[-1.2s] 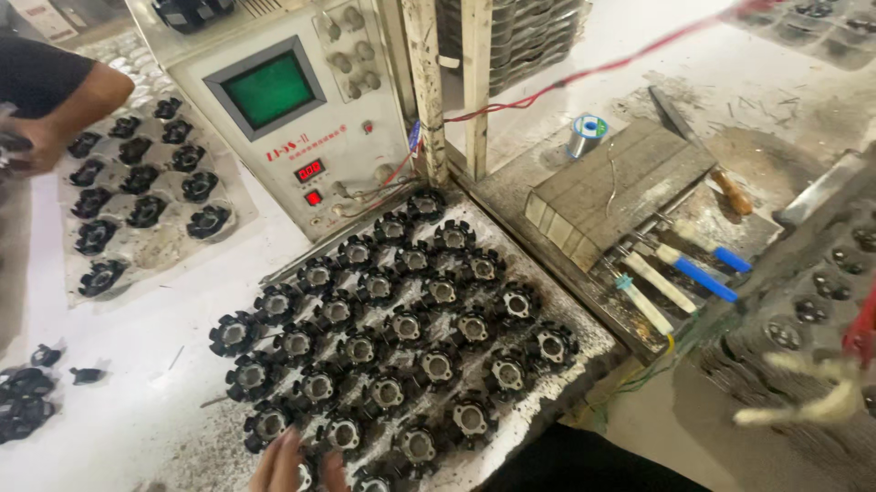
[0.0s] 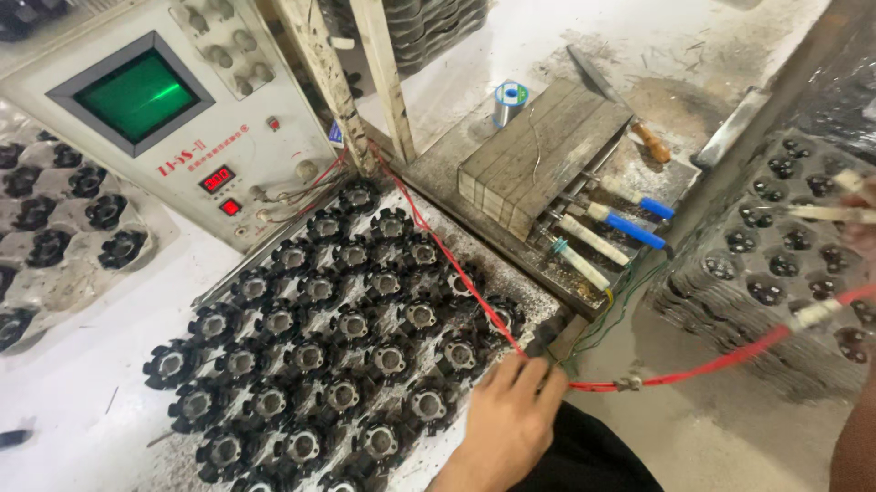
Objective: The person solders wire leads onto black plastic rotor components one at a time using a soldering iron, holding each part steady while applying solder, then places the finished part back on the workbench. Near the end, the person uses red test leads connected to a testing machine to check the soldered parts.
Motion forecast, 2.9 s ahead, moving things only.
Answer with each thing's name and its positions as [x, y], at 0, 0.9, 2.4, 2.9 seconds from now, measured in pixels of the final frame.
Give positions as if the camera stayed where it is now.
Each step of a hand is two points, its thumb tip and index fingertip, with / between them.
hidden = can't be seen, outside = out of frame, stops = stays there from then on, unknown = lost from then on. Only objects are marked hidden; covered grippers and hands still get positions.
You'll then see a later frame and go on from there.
red test leads with white probes: [819, 312] [577, 299] [518, 279] [485, 250]
left hand: [548, 400]/[558, 378] [605, 400]/[601, 394] [629, 397]/[639, 373] [609, 372]/[627, 346]
right hand: [807, 210]/[817, 205] [544, 284]/[543, 276] [483, 255]/[488, 246] [440, 231]/[446, 225]

